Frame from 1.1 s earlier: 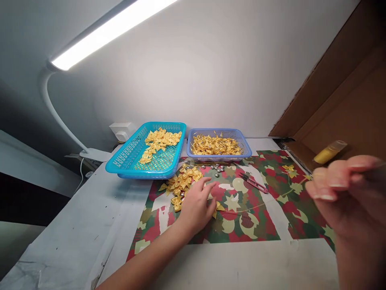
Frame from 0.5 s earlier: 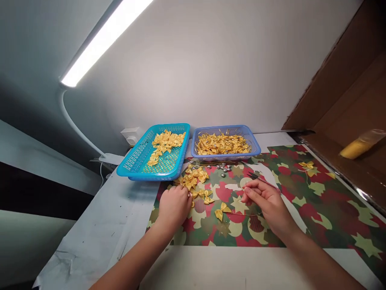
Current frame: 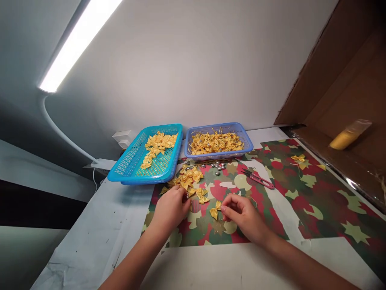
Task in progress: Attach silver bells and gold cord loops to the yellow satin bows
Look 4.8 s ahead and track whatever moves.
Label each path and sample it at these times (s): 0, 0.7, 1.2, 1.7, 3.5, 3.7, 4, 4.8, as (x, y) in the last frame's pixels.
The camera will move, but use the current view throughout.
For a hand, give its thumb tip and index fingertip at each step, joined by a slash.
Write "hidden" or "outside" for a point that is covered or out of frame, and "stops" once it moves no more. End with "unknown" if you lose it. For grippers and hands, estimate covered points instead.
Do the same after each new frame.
yellow satin bow: (215, 210) (215, 210) (215, 210) hidden (225, 196) (223, 196) (221, 195) (226, 204)
small silver bell: hidden (209, 199) (215, 204) hidden hidden (235, 226) stops
needle with yellow thread: (221, 209) (219, 206) (220, 207) (219, 209) hidden (259, 200) (232, 201) (231, 224)
left hand: (187, 197)/(186, 199) (213, 199)/(213, 202) (218, 206)/(218, 204) (217, 207)/(218, 211) (220, 197)/(221, 196) (220, 197)/(219, 199) (219, 196)/(217, 200) (226, 206)/(217, 210)

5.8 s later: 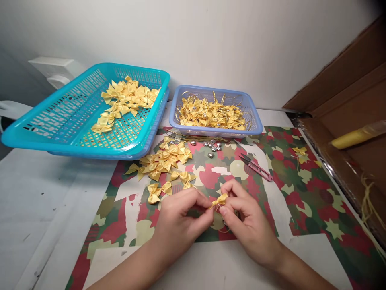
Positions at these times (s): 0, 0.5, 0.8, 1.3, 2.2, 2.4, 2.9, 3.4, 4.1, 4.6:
yellow satin bow: (220, 201) (220, 201) (220, 201) (219, 202) (220, 204) (220, 201) (222, 204) (216, 201) (217, 192) (211, 190)
needle with yellow thread: (225, 230) (225, 231) (224, 230) (223, 228) (222, 225) (219, 207) (216, 199) (217, 204) (216, 171) (269, 173)
left hand: (212, 206)/(209, 217) (210, 205)/(209, 216) (209, 206)/(209, 215) (209, 209)/(211, 222) (212, 216)/(215, 226) (212, 213)/(213, 222) (211, 215)/(214, 227) (211, 203)/(209, 213) (207, 195)/(209, 203) (201, 189)/(209, 192)
right hand: (220, 205)/(235, 226) (221, 204)/(236, 225) (220, 206)/(235, 226) (221, 205)/(232, 226) (221, 206)/(228, 225) (221, 213)/(230, 206) (220, 202)/(219, 197) (217, 194)/(217, 202) (225, 165)/(224, 169) (286, 144)/(292, 146)

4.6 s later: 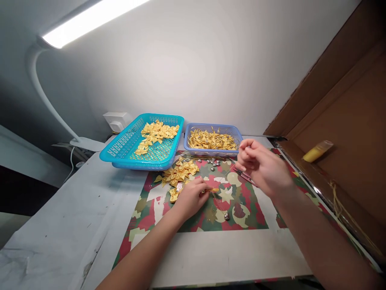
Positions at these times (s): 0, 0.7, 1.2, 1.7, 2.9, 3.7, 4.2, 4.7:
yellow satin bow: (214, 191) (217, 200) (198, 181) (210, 191) hidden (229, 244) (230, 239) (223, 231)
small silver bell: (227, 217) (214, 202) (195, 184) (207, 190) hidden hidden (226, 239) (223, 234)
needle with yellow thread: (237, 163) (297, 119) (286, 140) (278, 154) hidden (215, 132) (213, 131) (214, 149)
left hand: (207, 190)/(213, 193) (213, 204)/(212, 204) (202, 182)/(192, 183) (206, 183)/(208, 186) (212, 224)/(215, 234) (224, 264)/(227, 237) (226, 242)/(230, 233) (192, 185)/(196, 180)
right hand: (241, 150)/(242, 150) (319, 112)/(328, 104) unknown

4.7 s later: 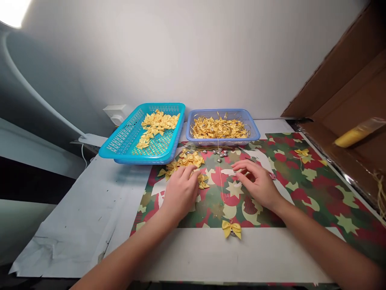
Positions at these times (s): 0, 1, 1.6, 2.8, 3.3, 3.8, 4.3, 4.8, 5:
gold cord loop: hidden (207, 162) hidden (231, 194) (231, 198) (230, 196) (232, 198) (228, 201) (232, 204)
left hand: (196, 179)/(201, 173) (187, 173)/(185, 180) (203, 189)/(203, 198) (229, 189)/(227, 193) (231, 189)/(232, 193) (226, 186)/(227, 188) (231, 189)/(231, 191) (230, 194)/(229, 192) (231, 196)/(230, 195)
right hand: (238, 172)/(233, 172) (238, 176)/(234, 174) (238, 182)/(236, 186) (234, 191)/(238, 195) (235, 194)/(240, 197) (234, 197)/(235, 198) (233, 195)/(236, 198) (230, 201)/(232, 197) (233, 199)/(233, 202)

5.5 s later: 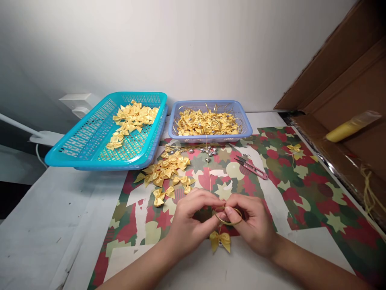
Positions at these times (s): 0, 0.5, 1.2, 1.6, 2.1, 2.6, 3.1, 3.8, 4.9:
yellow satin bow: (220, 241) (220, 241) (220, 241) (220, 240) (222, 225) (218, 213) (218, 211) (218, 212) (218, 219)
gold cord loop: (228, 217) (231, 220) (224, 227) (229, 215) (231, 221) (229, 226) (228, 221) (226, 221) (218, 213)
left hand: (225, 213)/(227, 207) (224, 214)/(226, 211) (220, 214)/(223, 218) (216, 235)/(210, 229) (211, 232)/(212, 234) (219, 217)/(211, 215) (217, 215)/(211, 217) (222, 218)/(214, 222) (224, 226)/(213, 231)
right hand: (226, 207)/(227, 221) (227, 209)/(227, 223) (227, 216)/(226, 223) (228, 209)/(236, 222) (227, 219)/(235, 229) (226, 216)/(230, 229) (226, 212)/(228, 226) (224, 211)/(226, 225) (227, 218)/(218, 225)

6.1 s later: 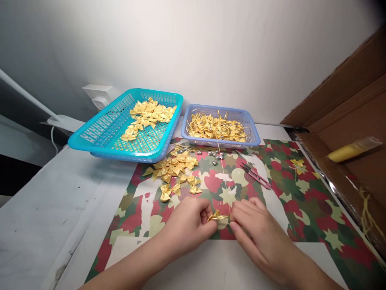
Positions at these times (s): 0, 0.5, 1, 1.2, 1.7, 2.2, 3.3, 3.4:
yellow satin bow: (216, 217) (202, 193) (191, 178) (193, 176) (201, 186) (220, 202) (217, 194) (218, 194)
needle with yellow thread: (218, 143) (266, 213) (276, 180) (263, 186) hidden hidden (221, 206) (221, 206)
gold cord loop: (221, 217) (210, 196) (200, 181) (200, 185) (206, 198) (223, 221) (208, 199) (206, 196)
left hand: (209, 223)/(205, 225) (201, 194)/(195, 202) (191, 176)/(189, 186) (193, 178)/(191, 188) (201, 189)/(201, 199) (215, 206)/(216, 213) (220, 195)/(209, 202) (220, 194)/(209, 202)
right hand: (234, 221)/(238, 235) (277, 220)/(293, 240) (280, 181)/(291, 198) (266, 189)/(277, 199) (248, 206)/(232, 214) (240, 190)/(236, 201) (233, 211)/(227, 232) (235, 207)/(232, 229)

